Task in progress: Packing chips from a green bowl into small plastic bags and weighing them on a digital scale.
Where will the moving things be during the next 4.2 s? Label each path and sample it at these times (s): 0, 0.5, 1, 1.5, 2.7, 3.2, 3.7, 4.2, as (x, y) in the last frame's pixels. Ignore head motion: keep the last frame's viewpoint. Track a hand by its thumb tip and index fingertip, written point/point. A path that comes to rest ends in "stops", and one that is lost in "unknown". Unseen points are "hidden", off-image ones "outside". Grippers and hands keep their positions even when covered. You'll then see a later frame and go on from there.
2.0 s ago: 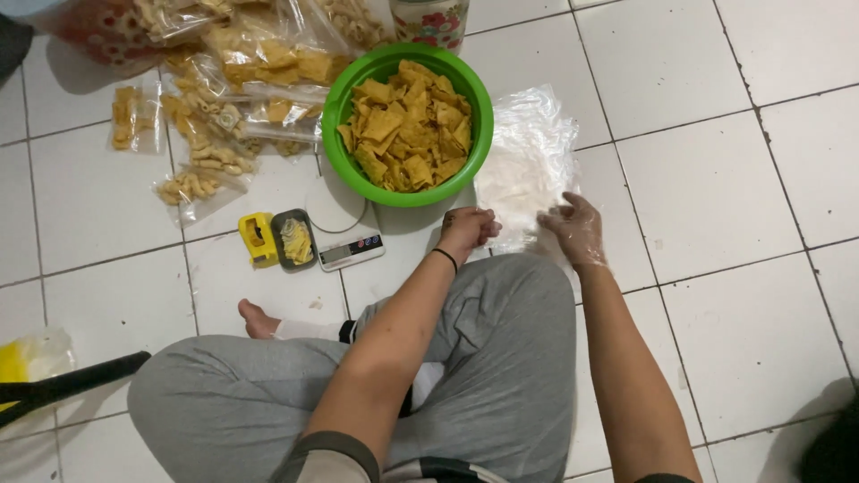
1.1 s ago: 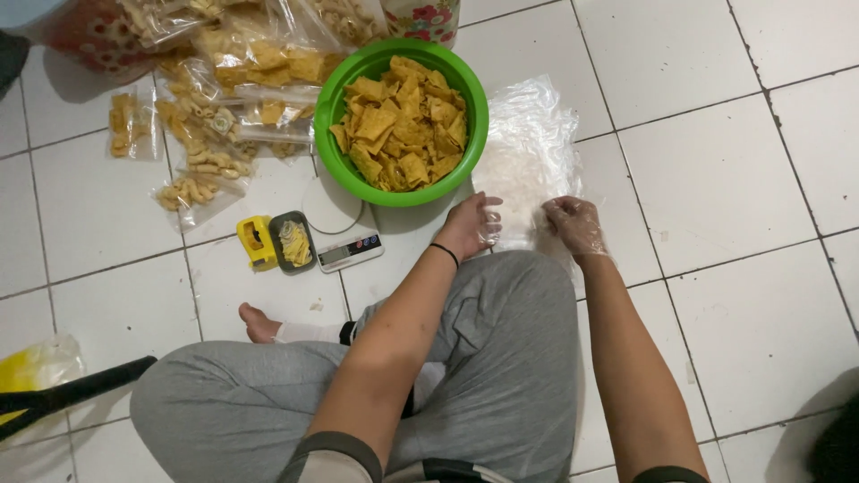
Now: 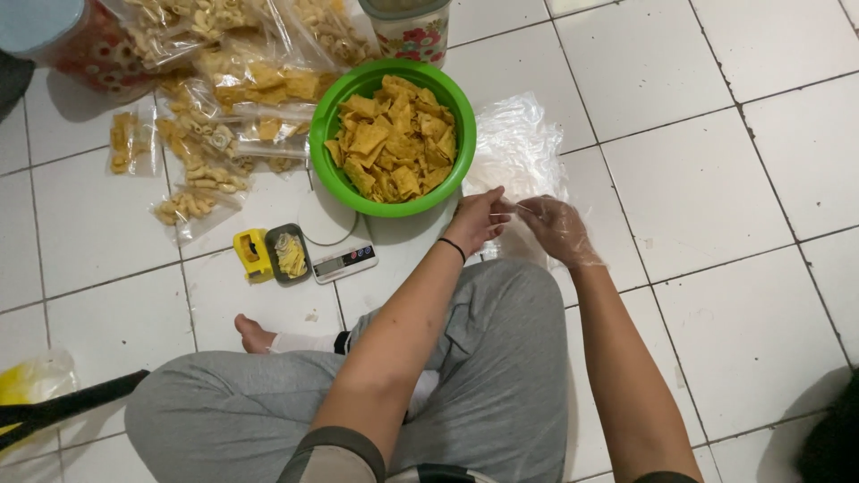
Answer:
clear plastic bag: (511, 199) (518, 205) (557, 185) (507, 173) (346, 230) (353, 233) (346, 238) (346, 281)
left hand: (500, 188)/(501, 203) (502, 187)/(495, 213) (476, 208)/(474, 223) (426, 190)/(456, 195) (295, 229)/(308, 251) (306, 238)/(318, 237) (292, 235)/(291, 229) (321, 242)/(335, 268)
right hand: (517, 217)/(517, 207) (530, 208)/(524, 208) (609, 166)/(598, 167) (577, 153)/(578, 168) (400, 222)/(402, 223) (407, 205)/(411, 210) (401, 210)/(407, 216) (337, 277)/(335, 266)

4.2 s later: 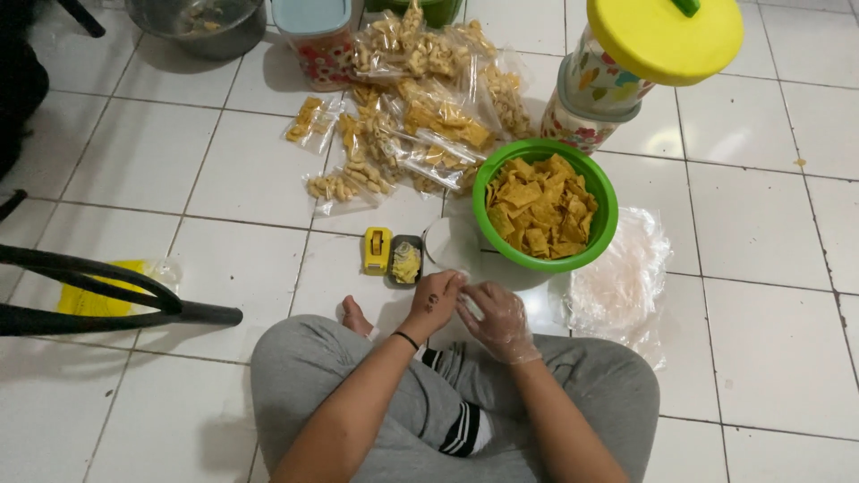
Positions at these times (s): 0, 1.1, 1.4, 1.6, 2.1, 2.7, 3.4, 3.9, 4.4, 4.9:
clear plastic bag: (470, 306) (468, 320) (472, 308) (472, 304) (465, 295) (448, 269) (459, 257) (461, 257) (464, 263) (472, 284)
left hand: (457, 266)/(457, 292) (470, 289)/(453, 311) (463, 280)/(442, 305) (458, 267)/(443, 299) (463, 284)/(450, 308) (471, 279)/(458, 302) (479, 298)/(463, 316) (480, 302)/(461, 323) (482, 306)/(460, 329) (494, 315)/(469, 332)
right hand: (461, 300)/(463, 290) (466, 314)/(471, 306) (484, 294)/(488, 293) (462, 307)/(483, 294) (475, 296)/(476, 283) (479, 290)/(469, 274) (480, 284)/(474, 270) (478, 276)/(471, 272) (469, 270)/(469, 270) (488, 296)/(473, 266)

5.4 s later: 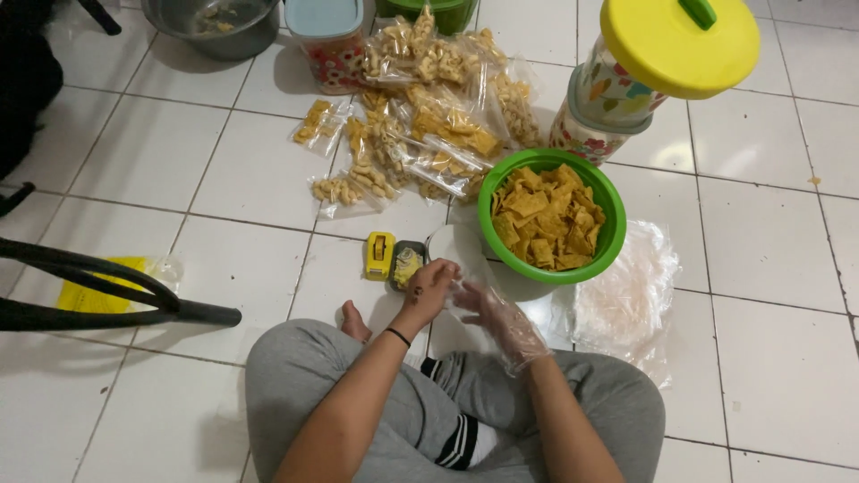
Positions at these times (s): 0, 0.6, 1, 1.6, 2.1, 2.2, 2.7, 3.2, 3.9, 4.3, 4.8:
clear plastic bag: (472, 293) (482, 306) (482, 307) (487, 307) (487, 310) (487, 310) (487, 323) (484, 323) (485, 324) (483, 318) (480, 319)
left hand: (453, 266)/(459, 271) (450, 273)/(458, 289) (452, 276)/(461, 285) (457, 278)/(464, 290) (459, 281)/(466, 286) (464, 282)/(471, 285) (461, 273)/(468, 277) (463, 281)/(476, 284) (471, 283)/(479, 285) (449, 272)/(464, 277) (444, 270)/(457, 280)
right hand: (490, 294)/(465, 277) (481, 300)/(475, 279) (468, 306)/(470, 280) (481, 304)/(475, 279) (477, 310)/(465, 283) (481, 303)/(464, 282) (458, 337)/(459, 276) (459, 324)/(451, 286) (462, 323)/(449, 289) (468, 315)/(454, 293) (468, 344)/(464, 277)

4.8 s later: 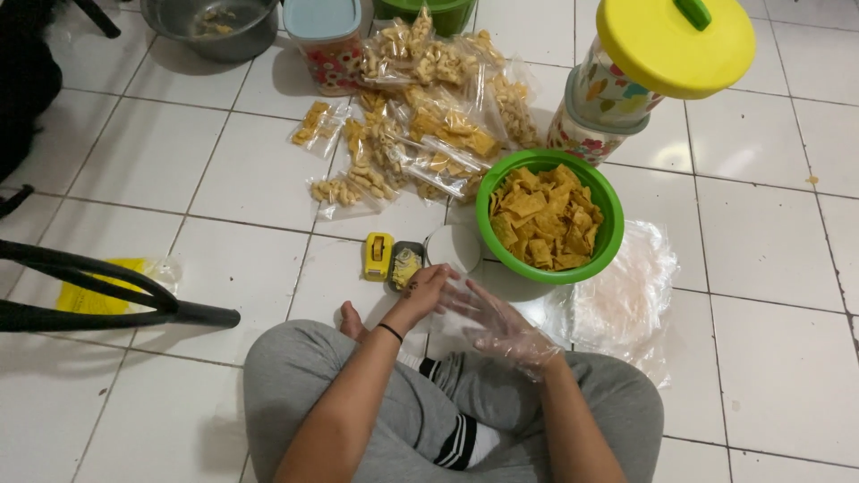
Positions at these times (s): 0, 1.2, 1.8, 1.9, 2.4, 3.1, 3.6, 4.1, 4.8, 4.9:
clear plastic bag: (479, 317) (489, 294) (473, 280) (473, 279) (470, 279) (478, 270) (466, 272) (464, 268) (469, 258) (470, 258)
handful of yellow chips: hidden hidden hidden hidden hidden (520, 237) (474, 271) (443, 280) stops
left hand: (443, 268)/(457, 278) (436, 265)/(447, 270) (434, 266)/(437, 263) (433, 266)/(436, 264) (432, 266)/(438, 266) (430, 264)/(436, 264) (433, 260)/(441, 262) (430, 248)/(438, 259) (433, 251)/(433, 254) (427, 249)/(431, 253)
right hand: (466, 342)/(463, 275) (500, 315)/(492, 284) (540, 234)/(550, 205) (530, 235)/(534, 198) (530, 236)/(531, 220) (511, 251)/(517, 235) (477, 272)/(474, 251) (469, 253)/(461, 247) (533, 215)/(542, 197) (517, 234)/(530, 204)

